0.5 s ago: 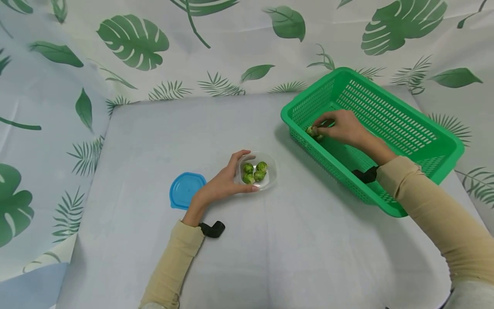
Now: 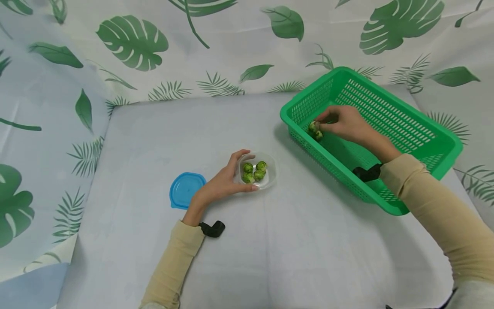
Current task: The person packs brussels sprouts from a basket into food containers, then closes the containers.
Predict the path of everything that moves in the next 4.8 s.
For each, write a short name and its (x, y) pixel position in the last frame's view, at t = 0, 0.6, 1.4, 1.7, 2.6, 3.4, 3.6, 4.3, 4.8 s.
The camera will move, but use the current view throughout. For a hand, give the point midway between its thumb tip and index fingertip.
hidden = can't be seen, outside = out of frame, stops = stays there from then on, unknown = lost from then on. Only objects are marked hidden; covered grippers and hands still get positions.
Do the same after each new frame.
brussels sprout: (314, 126) (318, 122) (320, 120) (322, 119) (320, 119) (317, 122) (315, 124) (305, 134) (293, 146)
right hand: (324, 126) (324, 121) (324, 119) (326, 118) (326, 120) (324, 123) (322, 124) (312, 135) (300, 147)

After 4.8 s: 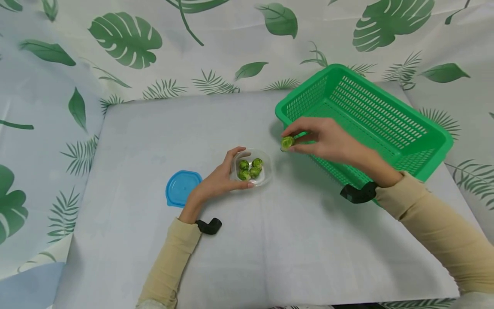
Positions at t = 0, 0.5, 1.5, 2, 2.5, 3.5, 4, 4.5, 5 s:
brussels sprout: (287, 142) (275, 154) (259, 174) (255, 176) stops
right hand: (294, 144) (283, 156) (268, 177) (264, 179) (262, 180) (260, 180) (260, 180) (265, 170) (273, 162)

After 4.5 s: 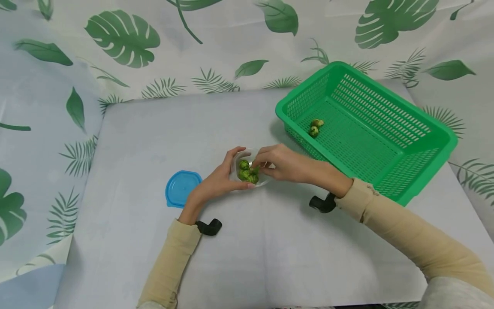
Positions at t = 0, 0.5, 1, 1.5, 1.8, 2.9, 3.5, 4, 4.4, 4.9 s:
brussels sprout: (257, 163) (257, 163) (257, 163) hidden hidden hidden hidden hidden hidden (259, 176)
right hand: (266, 171) (273, 162) (268, 163) (263, 164) (260, 163) (258, 161) (260, 161) (259, 159) (263, 162) (262, 165)

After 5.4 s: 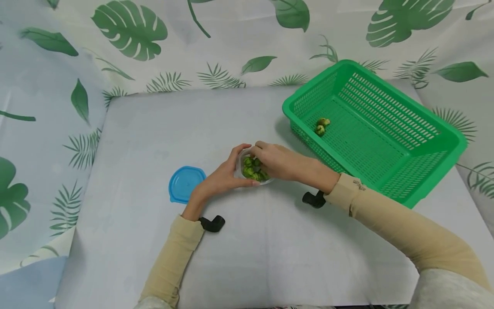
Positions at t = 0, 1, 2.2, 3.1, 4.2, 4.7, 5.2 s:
right hand: (264, 161) (262, 169) (273, 159) (307, 132) (332, 126) stops

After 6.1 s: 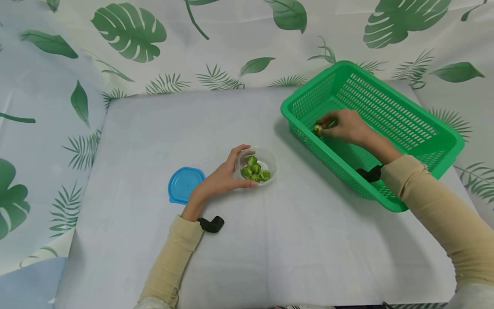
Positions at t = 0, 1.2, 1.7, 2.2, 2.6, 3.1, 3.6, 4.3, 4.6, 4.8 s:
brussels sprout: (318, 129) (321, 121) (319, 120) (307, 126) (295, 132) (284, 144) (274, 152) (262, 160) stops
right hand: (327, 129) (329, 121) (327, 120) (314, 127) (304, 133) (293, 145) (282, 155) (271, 163) stops

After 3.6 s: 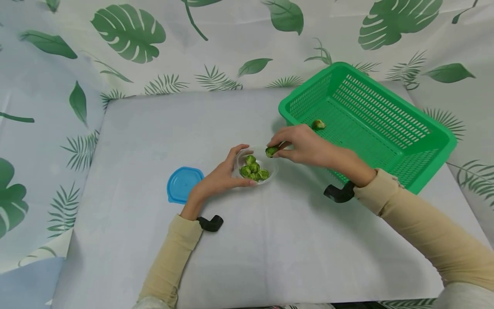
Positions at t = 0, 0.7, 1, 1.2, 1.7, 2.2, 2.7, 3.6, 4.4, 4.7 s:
brussels sprout: (272, 151) (260, 160) (257, 159) (256, 160) (258, 160) hidden hidden (260, 160) stops
right hand: (280, 154) (270, 162) (269, 161) (268, 161) (269, 164) (267, 160) (267, 160) (281, 153) (313, 126) (318, 123)

